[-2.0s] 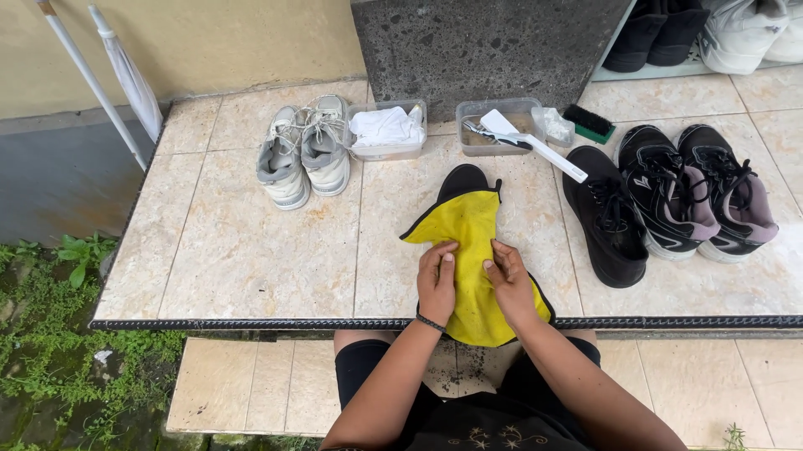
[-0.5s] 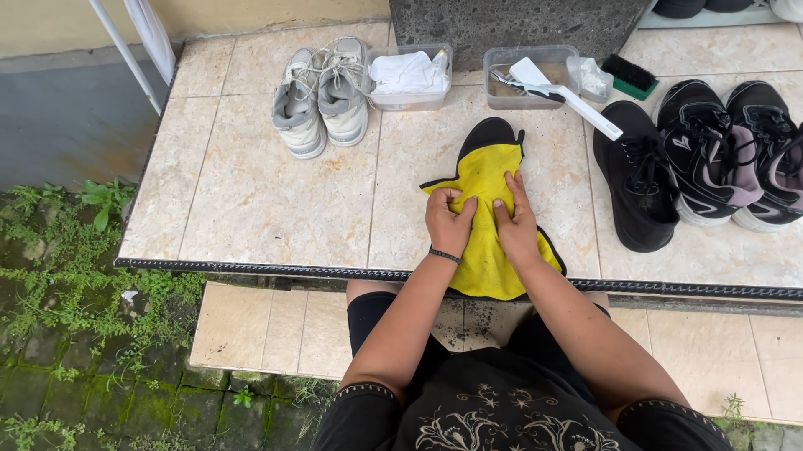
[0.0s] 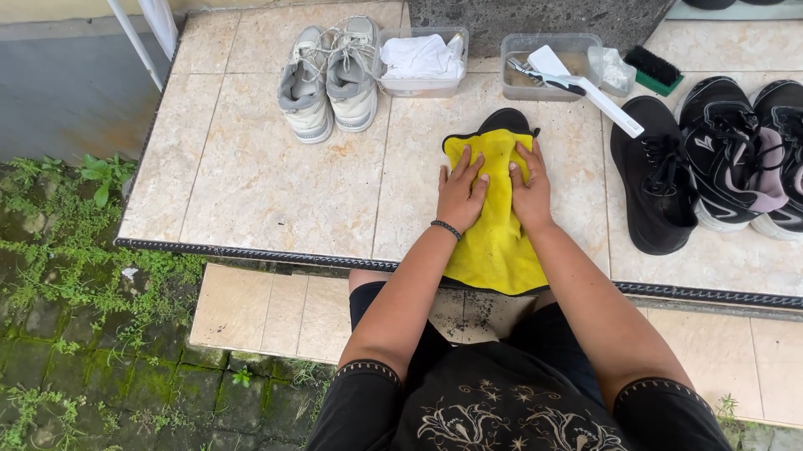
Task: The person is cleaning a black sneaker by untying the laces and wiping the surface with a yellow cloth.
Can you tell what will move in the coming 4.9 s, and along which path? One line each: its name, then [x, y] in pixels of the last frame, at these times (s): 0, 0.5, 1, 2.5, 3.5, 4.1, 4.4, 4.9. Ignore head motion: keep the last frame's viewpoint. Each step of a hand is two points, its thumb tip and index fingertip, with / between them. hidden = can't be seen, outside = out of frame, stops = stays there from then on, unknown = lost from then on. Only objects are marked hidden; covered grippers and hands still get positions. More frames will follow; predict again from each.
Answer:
black canvas sneaker: [503, 129] [498, 146] [490, 150] [500, 169] [501, 180] [499, 172] [492, 167] [488, 160]
yellow and grey cloth: [494, 210] [505, 213] [496, 217] [649, 201] [694, 210] [580, 235] [568, 209] [548, 188]
left hand: [485, 172]/[485, 155] [499, 211]/[495, 209] [507, 248]/[486, 198] [503, 233]/[503, 218] [515, 220]/[508, 214] [497, 217]/[487, 229] [471, 205]/[462, 217] [463, 197]/[456, 207]
right hand: [516, 162]/[520, 141] [546, 164]/[545, 162] [488, 174]/[498, 151] [725, 189]/[747, 162] [801, 198]/[778, 146] [535, 182]/[541, 171] [557, 151]/[562, 147] [531, 107]/[535, 96]

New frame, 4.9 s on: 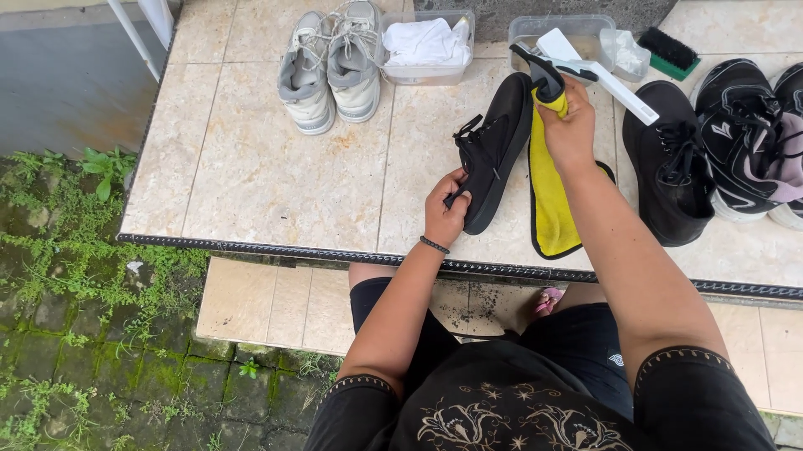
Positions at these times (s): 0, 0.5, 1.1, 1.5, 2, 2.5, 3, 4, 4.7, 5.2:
yellow and grey cloth: [556, 182] [555, 188] [555, 188] [562, 188] [555, 163] [560, 174] [550, 188] [554, 199] [565, 200] [574, 191]
left hand: [467, 191]/[460, 201] [475, 193]/[468, 204] [474, 196]/[464, 207] [482, 196]/[473, 210] [472, 193]/[463, 208] [469, 191]/[463, 207] [463, 190]/[459, 205] [469, 187]/[465, 204] [477, 191]/[459, 192] [475, 216]/[458, 173]
right hand: [539, 97]/[542, 85] [537, 123]/[534, 107] [552, 139]/[544, 140] [533, 131]/[533, 107] [564, 112]/[564, 91] [524, 113]/[534, 83] [500, 190]/[496, 169] [503, 195]/[505, 176] [572, 182]/[579, 164] [583, 168]/[588, 153]

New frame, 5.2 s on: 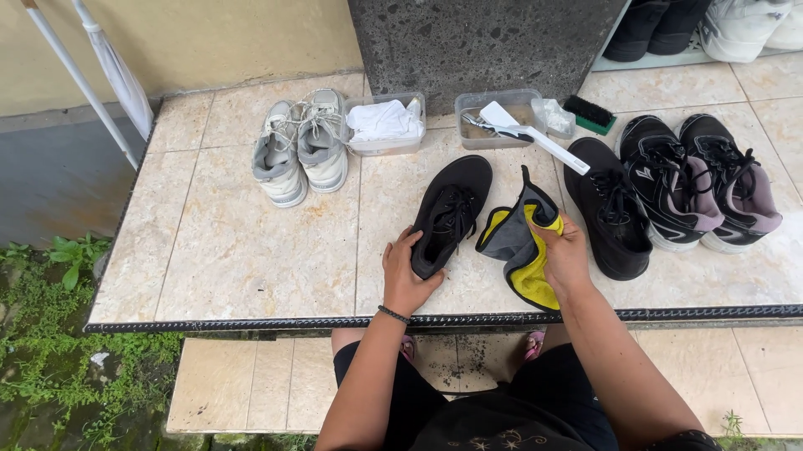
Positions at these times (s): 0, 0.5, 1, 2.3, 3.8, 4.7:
black canvas sneaker: [449, 215] [459, 232] [461, 203] [457, 221] [444, 217] [441, 213]
yellow and grey cloth: [527, 241] [511, 229] [498, 243] [508, 191] [503, 214] [490, 197]
left hand: [443, 271]/[423, 234] [462, 290]/[444, 250] [462, 272]/[434, 247] [469, 284]/[427, 248] [462, 277]/[425, 246] [456, 273]/[424, 248]
right hand: [530, 219]/[533, 206] [489, 177]/[490, 159] [452, 240]/[434, 226] [511, 144]/[503, 137] [473, 171]/[465, 172] [495, 154]/[488, 146]

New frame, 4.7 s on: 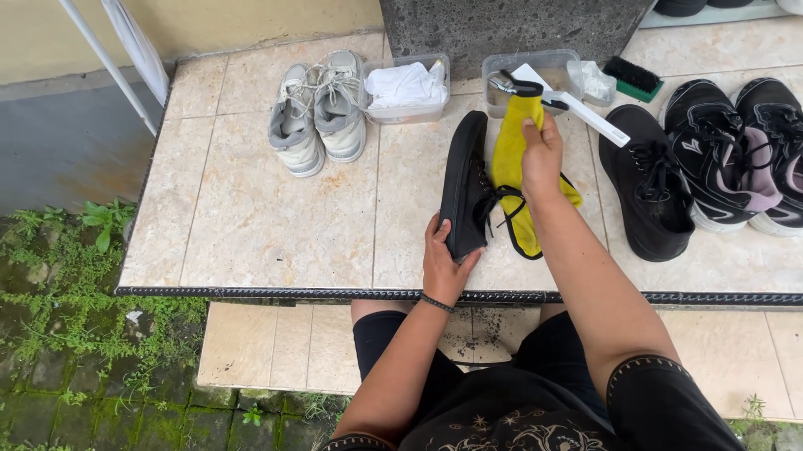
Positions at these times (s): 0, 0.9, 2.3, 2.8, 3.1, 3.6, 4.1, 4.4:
yellow and grey cloth: [519, 169] [524, 195] [526, 184] [531, 194] [527, 188] [526, 195] [544, 201] [507, 170]
right hand: [528, 123]/[520, 113] [486, 176]/[479, 172] [472, 143]/[494, 122] [487, 151]/[483, 151] [465, 168]/[458, 159] [500, 151]/[494, 151] [509, 163]/[505, 170] [495, 102]/[498, 103]

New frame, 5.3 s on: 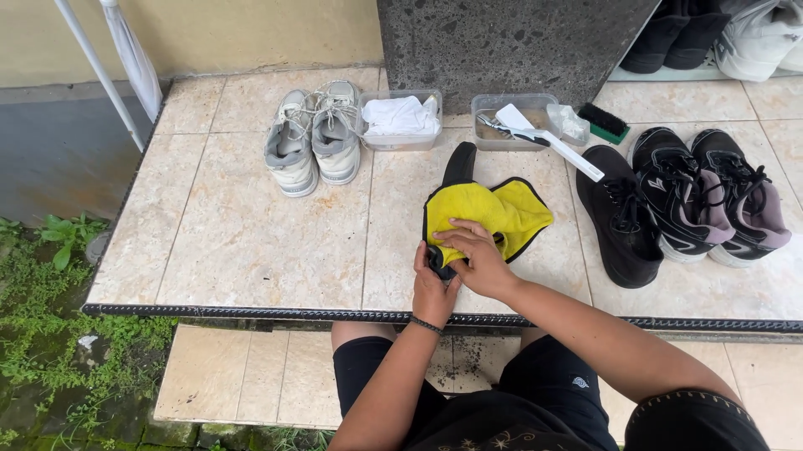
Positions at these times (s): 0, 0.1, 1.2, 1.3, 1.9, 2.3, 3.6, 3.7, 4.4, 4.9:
black canvas sneaker: [454, 188] [454, 189] [451, 201] [445, 205] [441, 205] [440, 206] [447, 215] [447, 214] [454, 222] [451, 221]
yellow and grey cloth: [483, 218] [485, 227] [501, 229] [512, 225] [509, 229] [515, 229] [510, 235] [511, 234] [511, 227] [508, 223]
left hand: [460, 274]/[418, 242] [456, 272]/[418, 242] [458, 267]/[426, 235] [459, 264]/[424, 233] [455, 275]/[451, 254] [465, 270]/[455, 236] [446, 248]/[439, 267] [451, 251]/[436, 268] [450, 257]/[436, 279] [450, 259]/[437, 279]
right hand: [445, 257]/[439, 252] [447, 275]/[441, 271] [473, 264]/[475, 254] [499, 239]/[503, 232] [460, 257]/[470, 235] [466, 262]/[479, 240] [459, 273]/[467, 260] [456, 279]/[463, 263] [481, 254]/[484, 243] [475, 236]/[468, 215]

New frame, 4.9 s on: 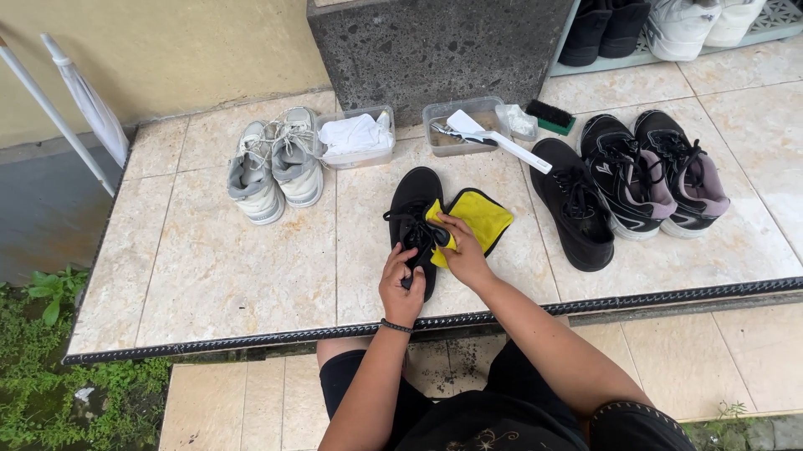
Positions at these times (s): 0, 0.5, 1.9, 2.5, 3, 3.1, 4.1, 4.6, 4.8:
yellow and grey cloth: [469, 223] [529, 193] [471, 206] [470, 205] [478, 200] [480, 205] [475, 213] [476, 235] [474, 234]
left hand: [418, 266]/[408, 286] [421, 266]/[411, 285] [423, 264]/[413, 283] [422, 264]/[413, 282] [407, 249]/[403, 254] [408, 247]/[399, 242] [459, 227]/[450, 229] [493, 276]/[484, 274] [482, 278]/[470, 278]
right hand: [440, 240]/[431, 221] [570, 163]/[558, 156] [425, 202]/[420, 194] [421, 194]/[420, 185] [493, 177]/[482, 175] [483, 187]/[484, 183] [482, 226]/[486, 199] [478, 229]/[474, 214] [481, 231]/[476, 217]

